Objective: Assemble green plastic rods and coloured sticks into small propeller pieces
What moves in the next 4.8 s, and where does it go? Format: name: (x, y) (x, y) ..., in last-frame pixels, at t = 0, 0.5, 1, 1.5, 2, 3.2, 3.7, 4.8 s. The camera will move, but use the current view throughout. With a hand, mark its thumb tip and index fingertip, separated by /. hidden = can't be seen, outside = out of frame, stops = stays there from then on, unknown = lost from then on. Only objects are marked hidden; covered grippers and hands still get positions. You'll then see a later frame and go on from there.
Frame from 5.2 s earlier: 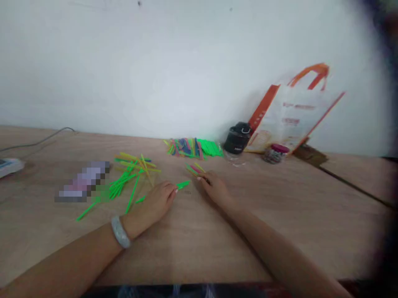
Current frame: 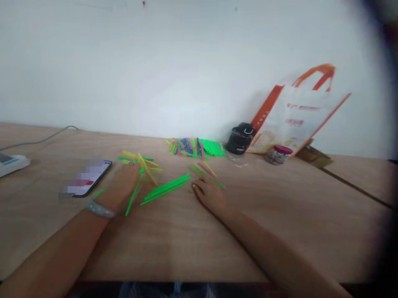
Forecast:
orange propeller blade: (147, 169) (141, 161) (183, 179) (187, 185) (185, 188) (188, 186) (187, 187) (200, 177)
green plastic rod: hidden (130, 175) (164, 187) (168, 193) (166, 196) (167, 195) (166, 195) (174, 183)
right hand: (195, 185)/(193, 187) (195, 185)/(193, 187) (191, 183)/(188, 191) (187, 188)/(185, 192) (184, 192)/(185, 197) (187, 189)/(187, 194) (187, 189)/(186, 193) (202, 179)/(198, 180)

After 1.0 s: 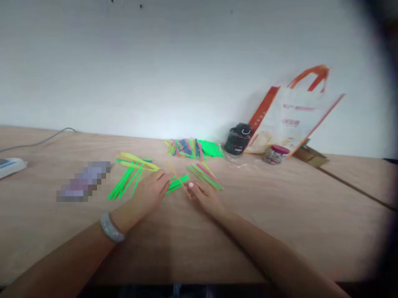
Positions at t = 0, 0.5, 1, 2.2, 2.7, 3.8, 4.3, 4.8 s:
orange propeller blade: (180, 180) (185, 186) (182, 189) (184, 187) (183, 188) (197, 178) (199, 179) (199, 179)
green plastic rod: (162, 189) (166, 194) (164, 197) (165, 197) (164, 197) (172, 184) (158, 193) hidden
yellow propeller blade: hidden hidden hidden hidden hidden hidden (135, 161) (183, 175)
green plastic rod: hidden hidden hidden hidden hidden hidden (126, 180) (164, 181)
left hand: (169, 182)/(171, 179) (178, 195)/(181, 194) (179, 197)/(181, 196) (181, 194)/(183, 198) (182, 194)/(182, 198) (165, 191)/(174, 185) (141, 173)/(142, 169) (163, 182)/(168, 179)
right hand: (189, 184)/(186, 192) (184, 189)/(183, 193) (182, 193)/(183, 198) (184, 190)/(185, 195) (185, 190)/(183, 194) (200, 180)/(196, 180) (197, 182)/(194, 179) (193, 179)/(190, 187)

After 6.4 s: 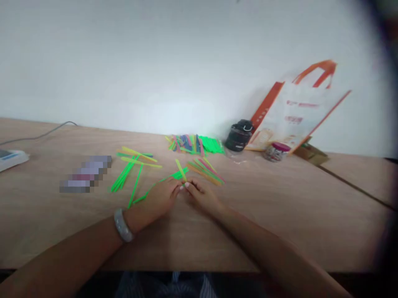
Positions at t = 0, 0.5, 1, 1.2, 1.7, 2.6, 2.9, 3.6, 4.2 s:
yellow propeller blade: (185, 180) (201, 164) (198, 171) (198, 171) (204, 174) stops
green plastic rod: (165, 190) (170, 179) (170, 183) (171, 183) hidden hidden hidden hidden hidden
yellow propeller blade: (142, 162) (142, 162) (142, 162) (142, 162) (142, 162) (174, 166) (187, 179) (186, 183) (184, 183)
green plastic rod: (136, 186) (136, 186) (136, 186) (136, 186) (136, 186) (159, 180) (170, 190) (167, 192) (166, 193)
left hand: (180, 187)/(183, 188) (175, 183)/(177, 187) (168, 187)/(172, 179) (168, 186)/(174, 181) (172, 186)/(177, 180) (166, 177)/(169, 172) (178, 191)/(183, 188) (180, 192)/(182, 190) (179, 191)/(180, 192)
right hand: (186, 183)/(183, 188) (201, 169)/(197, 171) (200, 175)/(197, 175) (200, 175)/(198, 176) (200, 176)/(196, 174) (190, 177)/(189, 186) (186, 181)/(186, 188) (183, 185)/(184, 190) (182, 185)/(185, 191)

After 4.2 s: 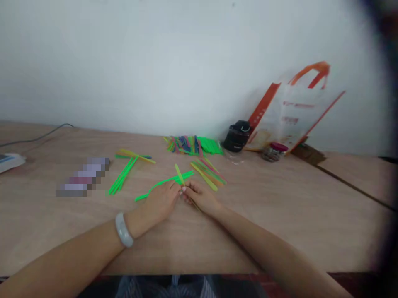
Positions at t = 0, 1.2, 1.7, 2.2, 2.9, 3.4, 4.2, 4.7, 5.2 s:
yellow propeller blade: (183, 185) (200, 170) (199, 170) hidden hidden hidden hidden hidden hidden
green plastic rod: (165, 195) (176, 187) (174, 185) hidden hidden hidden hidden hidden hidden
yellow propeller blade: (137, 156) (137, 156) (137, 156) (137, 155) (187, 176) (184, 179) (182, 182) (183, 179) (200, 171)
green plastic rod: (125, 175) (125, 175) (125, 175) (129, 169) (170, 187) (167, 190) (165, 192) (164, 191) (171, 188)
left hand: (178, 193)/(179, 194) (176, 188)/(182, 181) (174, 187)/(179, 179) (135, 164)/(133, 160) (175, 186)/(180, 184) (179, 188)/(179, 188) (178, 188)/(177, 190) (179, 184)/(178, 190) (175, 188)/(181, 187)
right hand: (182, 187)/(184, 193) (200, 172)/(198, 172) (199, 174)/(197, 173) (192, 179)/(191, 181) (186, 179)/(189, 187) (182, 182)/(184, 188) (181, 184)/(182, 191) (181, 181)/(183, 188) (205, 166)/(203, 169)

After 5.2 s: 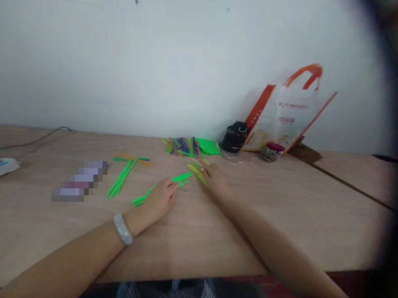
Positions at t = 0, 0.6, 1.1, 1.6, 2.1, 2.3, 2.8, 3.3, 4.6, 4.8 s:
orange propeller blade: (136, 160) (136, 160) (136, 160) (147, 158) (183, 181) (181, 182) (179, 185) (180, 184) (199, 171) (199, 171)
green plastic rod: (124, 179) (124, 179) (125, 176) (137, 175) (167, 192) (165, 195) (162, 198) (162, 196) (168, 191) (168, 191)
left hand: (173, 190)/(179, 189) (169, 191)/(176, 184) (145, 171)/(146, 165) (145, 168)/(149, 163) (173, 191)/(177, 188) (174, 191)/(177, 188) (176, 191)/(175, 193) (174, 190)/(175, 192) (169, 192)/(174, 185) (169, 192)/(174, 185)
right hand: (203, 168)/(201, 170) (200, 174)/(199, 176) (190, 182)/(187, 184) (189, 179)/(187, 185) (182, 182)/(183, 190) (180, 185)/(180, 190) (178, 189)/(179, 194) (181, 183)/(183, 190) (203, 172)/(201, 173) (202, 174)/(199, 173)

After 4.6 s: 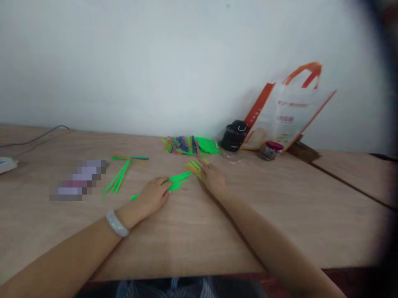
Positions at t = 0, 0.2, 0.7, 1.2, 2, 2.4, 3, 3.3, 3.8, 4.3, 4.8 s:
orange propeller blade: (130, 159) (130, 159) (130, 159) (130, 159) (131, 159) (179, 170) (179, 180) (178, 182) (177, 184) (178, 181) (181, 179)
green plastic rod: (123, 176) (123, 176) (123, 176) (123, 176) (119, 173) (152, 176) (162, 194) (161, 195) (160, 196) (161, 194) (163, 192)
left hand: (168, 191)/(174, 183) (169, 191)/(173, 183) (168, 191)/(173, 183) (169, 190)/(173, 180) (124, 164)/(126, 165) (160, 174)/(163, 172) (174, 189)/(174, 189) (174, 190)/(175, 190) (174, 189)/(174, 191) (174, 187)/(173, 190) (175, 184)/(173, 192)
right hand: (203, 170)/(201, 171) (201, 172)/(199, 171) (198, 175)/(196, 175) (195, 176)/(193, 177) (190, 180)/(189, 183) (186, 175)/(186, 186) (178, 184)/(180, 190) (177, 186)/(179, 190) (177, 186)/(179, 191) (177, 183)/(181, 189) (178, 181)/(182, 187)

